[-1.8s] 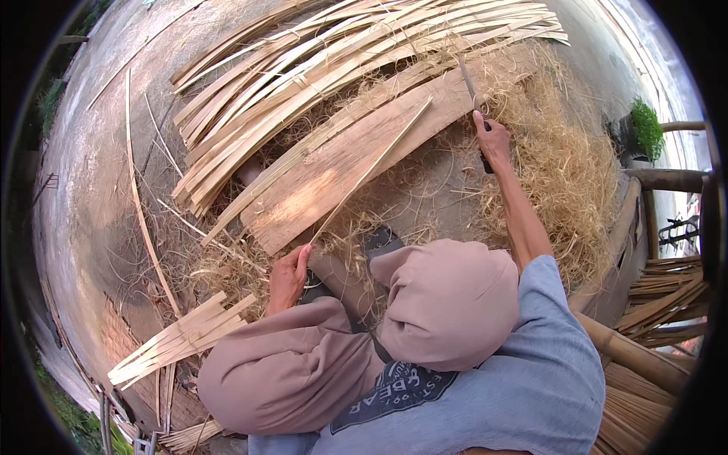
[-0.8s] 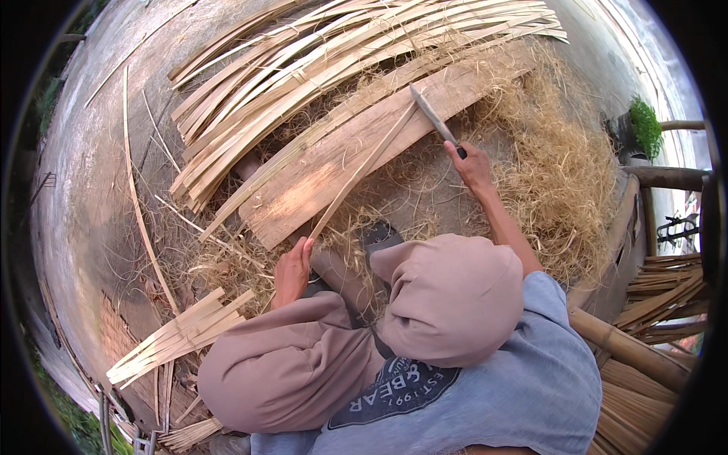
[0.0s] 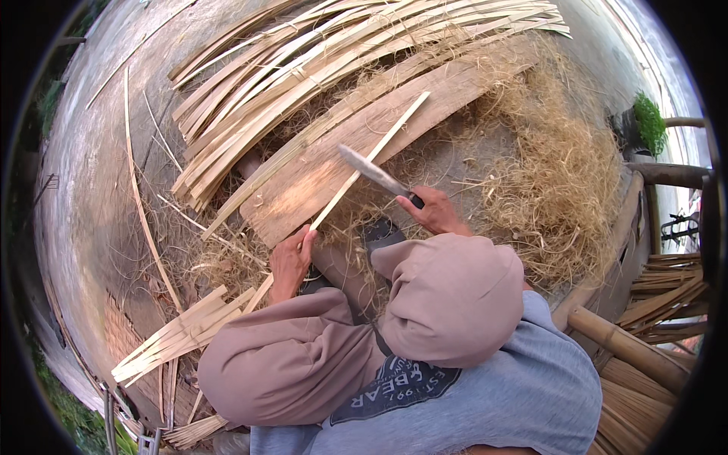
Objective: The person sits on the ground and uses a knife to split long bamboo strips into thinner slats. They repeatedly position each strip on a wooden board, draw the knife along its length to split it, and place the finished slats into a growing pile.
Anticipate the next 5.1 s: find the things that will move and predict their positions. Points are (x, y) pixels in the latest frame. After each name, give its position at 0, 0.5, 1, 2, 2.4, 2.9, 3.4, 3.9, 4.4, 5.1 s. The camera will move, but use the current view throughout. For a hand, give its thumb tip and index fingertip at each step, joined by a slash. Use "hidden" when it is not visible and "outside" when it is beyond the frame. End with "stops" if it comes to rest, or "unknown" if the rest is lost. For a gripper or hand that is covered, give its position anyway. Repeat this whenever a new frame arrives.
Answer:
black-handled knife: (382, 177) (393, 181) (438, 130) (404, 164) (412, 163) (467, 128) (412, 146) (425, 121) (402, 141) (377, 190)
thin pale bamboo strip: (338, 197) (337, 201) (338, 203) (335, 203) (337, 203) (331, 205) (328, 209) (329, 210) (321, 221) (332, 203)
left hand: (310, 235)/(304, 230) (311, 238)/(305, 232) (313, 246)/(304, 236) (304, 245)/(302, 231) (306, 244)/(304, 230) (300, 243)/(301, 235) (302, 251)/(297, 258) (307, 244)/(301, 250) (289, 276)/(279, 289) (300, 253)/(292, 263)
right hand: (401, 197)/(418, 203) (424, 179)/(443, 188) (446, 160)/(460, 170) (427, 182)/(439, 190) (442, 171)/(457, 182) (452, 150)/(459, 167) (427, 173)/(441, 185) (433, 145)/(449, 161) (403, 164)/(423, 178) (405, 200)/(427, 198)

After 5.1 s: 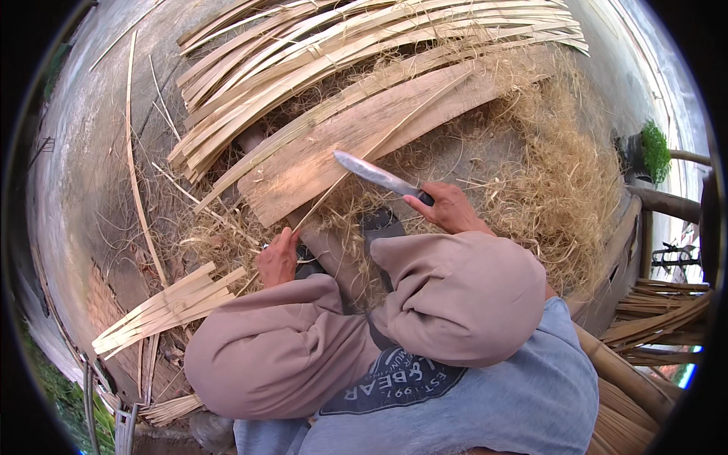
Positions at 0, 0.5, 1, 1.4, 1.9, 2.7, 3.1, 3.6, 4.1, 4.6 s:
black-handled knife: (384, 179) (406, 145) (408, 132) (488, 112) (426, 125) (433, 113) (469, 95) (484, 109) (372, 192) (387, 167)
thin pale bamboo strip: (336, 185) (332, 184) (331, 199) (335, 191) (344, 183) (344, 176) (343, 179) (313, 199) (317, 191) (302, 209)
left hand: (297, 233)/(288, 243) (295, 235)/(286, 246) (284, 258)/(277, 276) (290, 244)/(286, 252) (311, 221)/(308, 210) (306, 217)/(308, 216) (306, 215)/(309, 217) (263, 253)/(268, 255) (276, 234)/(275, 234) (275, 241)/(275, 244)
right hand: (412, 192)/(433, 193) (428, 166)/(450, 177) (416, 156)/(431, 171) (474, 123)/(479, 146) (437, 151)/(451, 165) (437, 143)/(450, 158) (469, 117)/(482, 138) (476, 115)/(482, 133) (402, 190)/(409, 211) (397, 190)/(402, 211)

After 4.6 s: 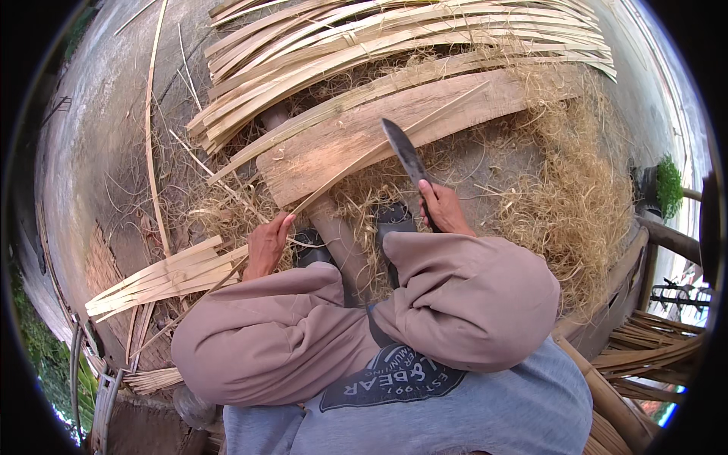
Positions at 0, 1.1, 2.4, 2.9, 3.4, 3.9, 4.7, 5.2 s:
black-handled knife: (411, 163) (469, 119) (471, 137) stops
thin pale bamboo strip: (318, 192) (273, 201) (257, 212) (205, 203) (210, 275) (199, 279) (180, 281) (183, 273)
left hand: (288, 221)/(286, 223) (256, 213)/(261, 234) (223, 237)/(236, 238) (196, 288)/(206, 258) (210, 266)/(218, 256) (208, 270)/(207, 265) (197, 269)/(208, 264) (305, 313)/(303, 323)
right hand: (418, 187)/(419, 208) (469, 143)/(484, 144) (307, 191)/(318, 174) (297, 167)/(315, 164) (318, 241)/(327, 236) (319, 236)/(329, 237) (313, 225)/(344, 227) (348, 173)/(371, 185)

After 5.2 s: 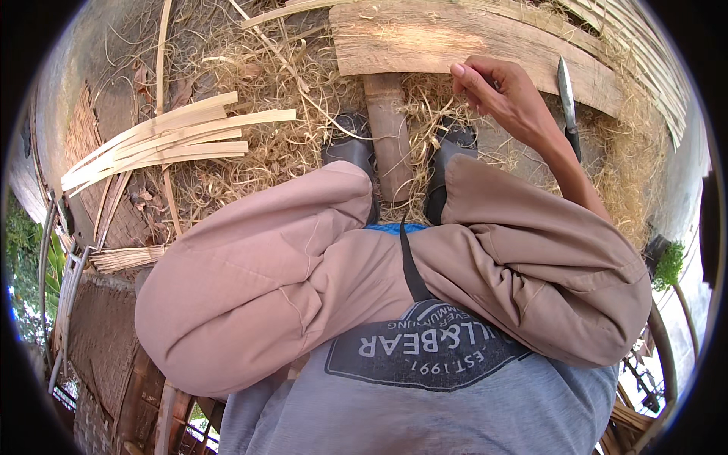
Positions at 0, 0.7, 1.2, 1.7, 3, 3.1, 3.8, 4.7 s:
black-handled knife: (569, 109) (569, 109) (569, 109) (569, 109) (569, 109) (569, 109) (561, 99) (616, 150)
long pale bamboo strip: (467, 1) (467, 1) (467, 1) (467, 1) (467, 1) (467, 1) (467, 1) (532, 22)
blue plastic-covered seat: (394, 229) (394, 269) (398, 285) (395, 267) hidden hidden (413, 253) (413, 253)
left hand: (307, 212)/(300, 222) (369, 165)/(360, 173) (368, 166)/(359, 173) (369, 157)/(361, 163) (396, 444)/(417, 407) (394, 454)/(417, 422) outside outside

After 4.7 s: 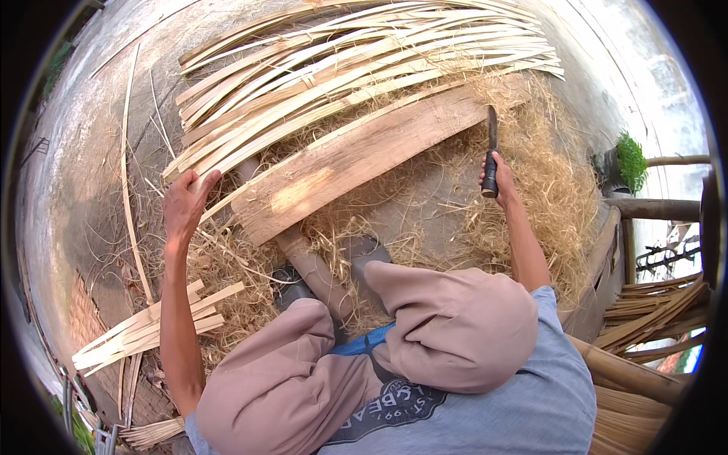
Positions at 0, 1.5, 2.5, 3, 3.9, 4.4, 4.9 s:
black-handled knife: (493, 148) (408, 162) (474, 145) (445, 151) (386, 189) (384, 184) (426, 167)
long pale bamboo strip: (347, 129) (362, 178) (346, 188) (352, 188) (356, 185) (344, 189) (331, 184)
left hand: (220, 179)/(198, 195) (237, 313)/(237, 334) (244, 306)/(239, 294) (270, 292)/(259, 302) (294, 266)/(285, 254) (262, 289)/(258, 278) (252, 274)/(246, 263)
right hand: (492, 155)/(483, 164) (432, 175)/(444, 183) (449, 157)/(456, 175) (423, 178)/(435, 187) (411, 200)/(424, 205) (421, 188)/(436, 192) (431, 172)/(426, 188)

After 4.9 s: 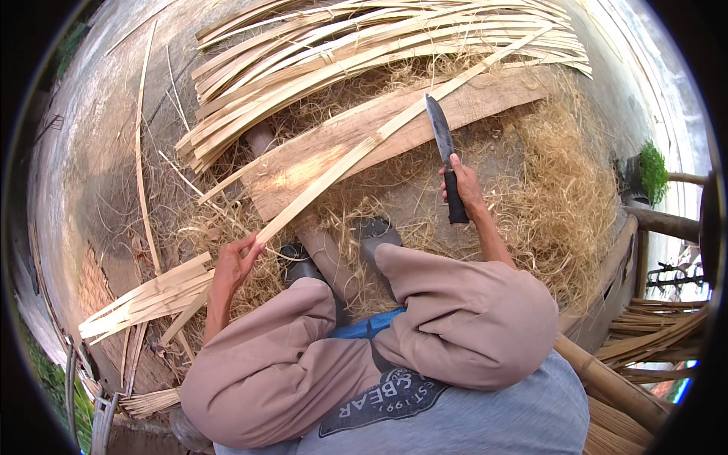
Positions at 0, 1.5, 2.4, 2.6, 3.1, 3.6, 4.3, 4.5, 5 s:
black-handled knife: (446, 151) (412, 173) (393, 181) (432, 155) (491, 122) (450, 120) (380, 182) (394, 167) (350, 221)
long pale bamboo strip: (347, 162) (343, 168) (367, 170) (372, 168) (362, 175) stops
left hand: (261, 247)/(256, 236) (263, 251)/(255, 239) (298, 237)/(295, 226) (292, 237)/(293, 229) (252, 275)/(251, 264) (243, 290)/(239, 302) (288, 250)/(276, 259) (288, 253)/(276, 263) (290, 249)/(286, 238)
right hand: (452, 157)/(446, 172) (415, 185)/(419, 202) (420, 217)/(412, 185) (440, 199)/(435, 169) (485, 146)/(492, 121) (461, 155)/(463, 129) (407, 214)/(415, 202) (429, 186)/(443, 183) (391, 217)/(409, 216)

